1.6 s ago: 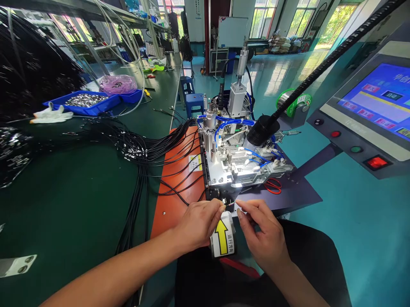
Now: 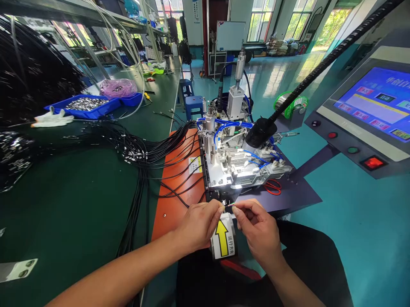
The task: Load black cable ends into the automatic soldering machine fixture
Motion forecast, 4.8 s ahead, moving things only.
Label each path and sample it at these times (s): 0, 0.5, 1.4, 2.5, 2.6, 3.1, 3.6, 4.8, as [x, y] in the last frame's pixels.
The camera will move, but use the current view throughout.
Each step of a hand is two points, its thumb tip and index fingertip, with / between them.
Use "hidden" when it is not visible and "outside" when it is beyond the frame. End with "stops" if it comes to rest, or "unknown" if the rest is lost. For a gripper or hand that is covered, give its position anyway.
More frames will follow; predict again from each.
left hand: [222, 211]/[219, 218] [223, 212]/[220, 219] [224, 216]/[224, 213] [223, 214]/[219, 222] [222, 215]/[220, 223] [222, 215]/[220, 219] [215, 209]/[219, 210] [212, 208]/[216, 210]
right hand: [236, 208]/[234, 208] [236, 210]/[235, 210] [234, 210]/[234, 212] [241, 207]/[237, 210] [238, 207]/[236, 213] [234, 204]/[236, 215] [231, 200]/[232, 210] [229, 198]/[229, 208]

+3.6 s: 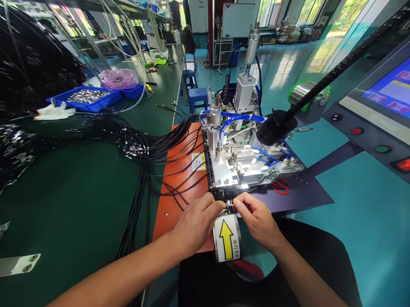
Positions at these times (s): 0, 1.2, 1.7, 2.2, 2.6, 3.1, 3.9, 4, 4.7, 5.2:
right hand: [236, 201]/[237, 212] [234, 199]/[234, 208] [234, 200]/[232, 206] [234, 199]/[233, 206] [234, 199]/[233, 207] [234, 199]/[233, 208] [238, 200]/[236, 203] [238, 203]/[234, 203] [236, 205]/[235, 211] [239, 198]/[231, 197]

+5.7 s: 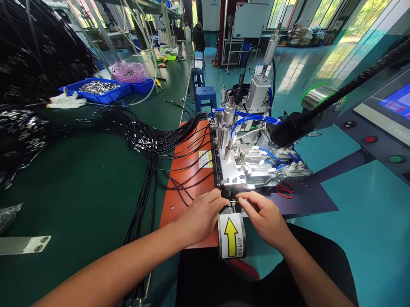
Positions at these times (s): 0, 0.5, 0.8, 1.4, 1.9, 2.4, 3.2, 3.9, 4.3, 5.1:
black cable with stripped end: [181, 197] [181, 197] [181, 197] [180, 196] [179, 194] [178, 193] [186, 188] stops
black cable with stripped end: hidden hidden hidden hidden hidden hidden [146, 192] [181, 201] stops
left hand: [221, 208]/[230, 206] [220, 208]/[229, 205] [220, 209]/[228, 206] [221, 209]/[227, 209] [218, 208]/[219, 211] [216, 210]/[216, 214] [147, 210]/[140, 218] [215, 219]/[221, 210] [232, 213]/[234, 212] [231, 214]/[231, 216]
right hand: [241, 200]/[235, 199] [241, 200]/[238, 204] [242, 201]/[240, 206] [242, 196]/[242, 207] [240, 199]/[241, 208] [250, 205]/[248, 214] [234, 259]/[231, 266] [223, 243]/[220, 225] [247, 219]/[245, 206] [249, 219]/[245, 210]

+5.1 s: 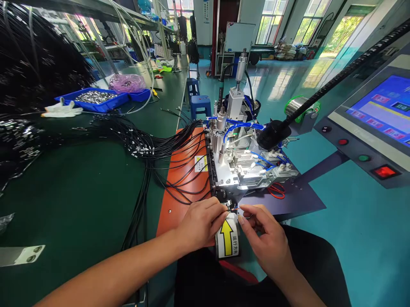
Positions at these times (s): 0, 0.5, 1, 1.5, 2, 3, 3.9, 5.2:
right hand: [243, 217]/[239, 209] [243, 218]/[237, 214] [235, 210]/[233, 212] [237, 210]/[236, 212] [237, 206]/[236, 215] [235, 208]/[232, 210] [239, 207]/[235, 202] [280, 193]/[277, 189]

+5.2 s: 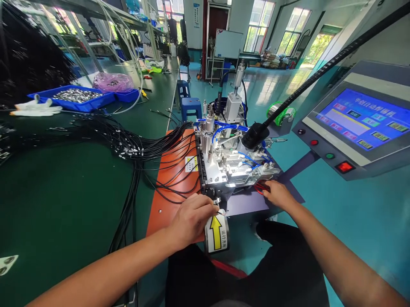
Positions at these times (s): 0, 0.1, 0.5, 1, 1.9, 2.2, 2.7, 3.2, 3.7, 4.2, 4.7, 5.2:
red-handled scissors: [261, 187] [261, 187] [265, 204] [241, 221] [253, 200] [263, 196] stops
left hand: [214, 213]/[219, 213] [214, 213]/[220, 214] [215, 214]/[219, 215] [214, 215]/[219, 215] [215, 212]/[219, 213] [215, 210]/[217, 211] [214, 209]/[215, 211] [215, 209]/[213, 212] [210, 206]/[218, 203] [209, 204]/[216, 202] stops
right hand: [265, 190]/[262, 187] [261, 190]/[262, 188] [269, 209]/[267, 209] [237, 228]/[242, 224] [249, 204]/[255, 208] [268, 198]/[261, 194] [233, 206]/[230, 206] [227, 201]/[228, 210] [226, 197]/[228, 206] [223, 197]/[224, 205] stops

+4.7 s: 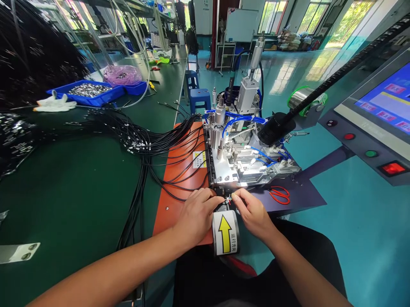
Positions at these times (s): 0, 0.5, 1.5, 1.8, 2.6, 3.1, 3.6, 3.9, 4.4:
left hand: [216, 204]/[224, 202] [216, 204]/[224, 202] [217, 204]/[222, 203] [218, 205]/[223, 203] [216, 204]/[223, 203] [216, 205]/[224, 204] [216, 205]/[224, 204] [215, 207]/[219, 206] [209, 210]/[214, 209]
right hand: [235, 195]/[234, 204] [234, 196]/[233, 203] [232, 195]/[233, 204] [236, 196]/[235, 206] [233, 199]/[236, 209] [235, 196]/[228, 197] [235, 196]/[232, 201] [233, 196]/[234, 204] [242, 219]/[239, 226]

